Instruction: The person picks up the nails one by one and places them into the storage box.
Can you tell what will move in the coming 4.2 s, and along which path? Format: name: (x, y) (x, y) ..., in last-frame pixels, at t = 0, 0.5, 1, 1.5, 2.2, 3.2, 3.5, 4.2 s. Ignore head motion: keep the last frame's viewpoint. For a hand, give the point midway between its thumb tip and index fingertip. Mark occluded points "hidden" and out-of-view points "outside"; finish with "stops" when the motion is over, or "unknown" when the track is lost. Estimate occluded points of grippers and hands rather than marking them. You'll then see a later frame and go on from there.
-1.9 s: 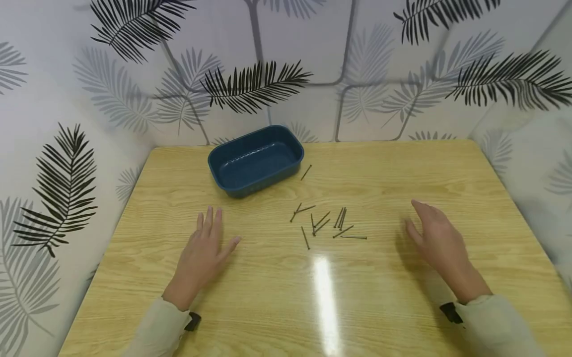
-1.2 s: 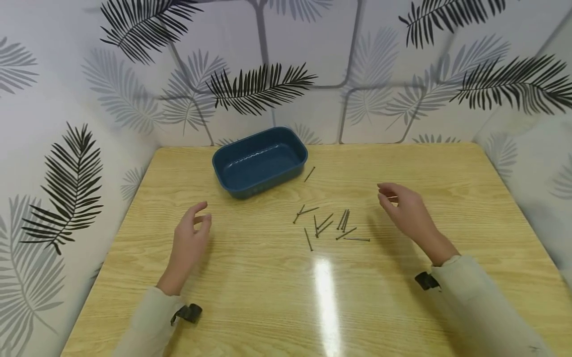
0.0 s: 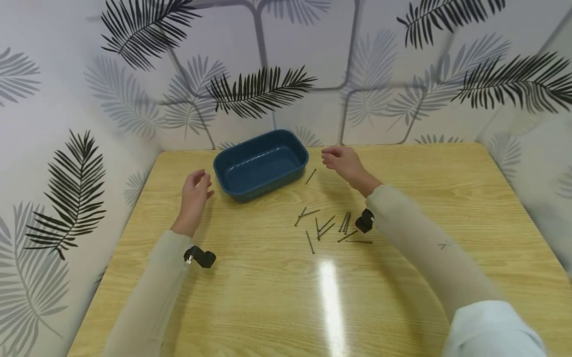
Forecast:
blue plastic storage box: (261, 166) (261, 165) (260, 166) (258, 167) (251, 177) (236, 205) (238, 213) (248, 223)
left hand: (214, 173) (224, 166) (224, 166) (223, 166) (214, 172) (202, 190) (203, 196) (211, 204)
right hand: (321, 155) (306, 151) (303, 153) (304, 159) (297, 173) (285, 210) (287, 219) (297, 227)

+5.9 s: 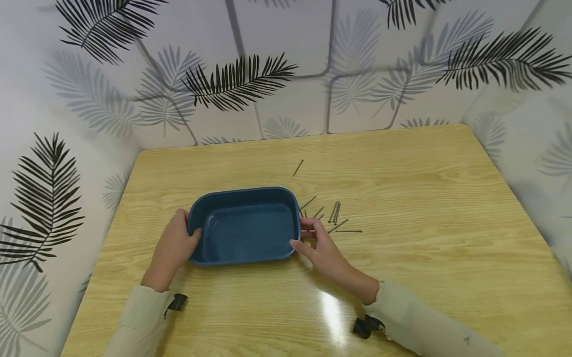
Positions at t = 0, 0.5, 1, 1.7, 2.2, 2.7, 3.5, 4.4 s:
right hand: (295, 226) (293, 227) (293, 226) (295, 225) (338, 220) (345, 228) stops

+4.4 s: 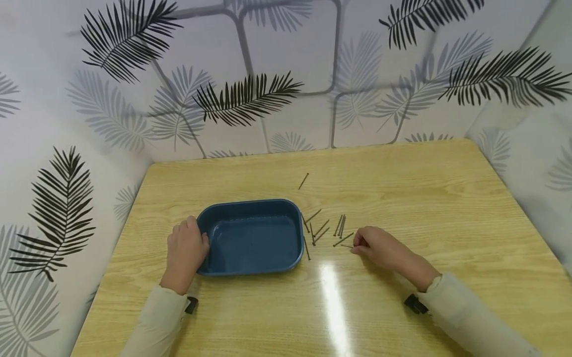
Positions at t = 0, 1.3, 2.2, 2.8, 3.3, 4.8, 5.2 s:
thin metal nail: (349, 247) (348, 245) (344, 230) (318, 220) (288, 218) hidden hidden
right hand: (350, 243) (348, 242) (344, 227) (321, 219) (295, 217) (268, 219) (270, 220)

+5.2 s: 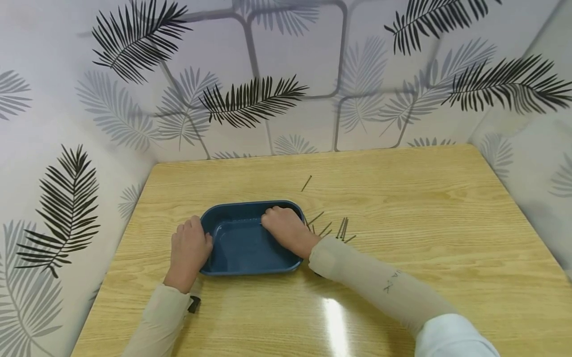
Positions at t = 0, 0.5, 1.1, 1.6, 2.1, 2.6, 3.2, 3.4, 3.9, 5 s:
right hand: (273, 221) (273, 221) (272, 221) (265, 220) (270, 209) (317, 196) (346, 210) (348, 221) (345, 237) (342, 242)

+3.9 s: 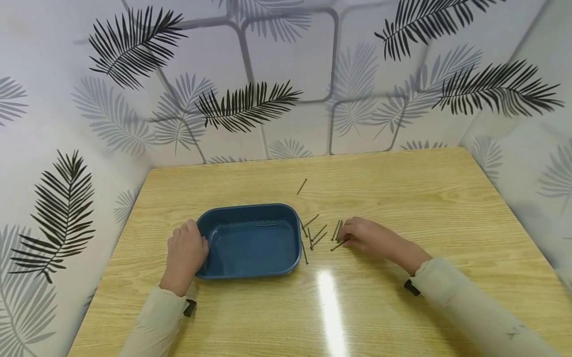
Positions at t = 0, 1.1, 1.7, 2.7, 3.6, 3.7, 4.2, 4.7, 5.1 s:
thin metal nail: (340, 245) (340, 249) (339, 248) (330, 231) (288, 221) (283, 222) (267, 223) (261, 229) (261, 230)
right hand: (340, 239) (337, 244) (337, 242) (329, 228) (292, 221) (288, 221) (273, 221) (268, 227) (268, 227)

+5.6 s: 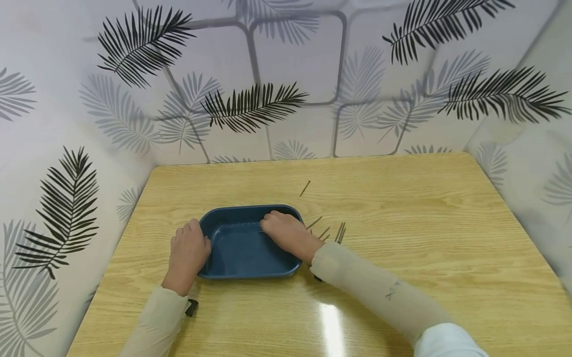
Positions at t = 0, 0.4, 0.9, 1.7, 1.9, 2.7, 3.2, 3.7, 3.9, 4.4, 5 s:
right hand: (269, 226) (268, 226) (267, 225) (268, 224) (268, 224) (287, 214) (323, 204) (317, 217) (314, 218) stops

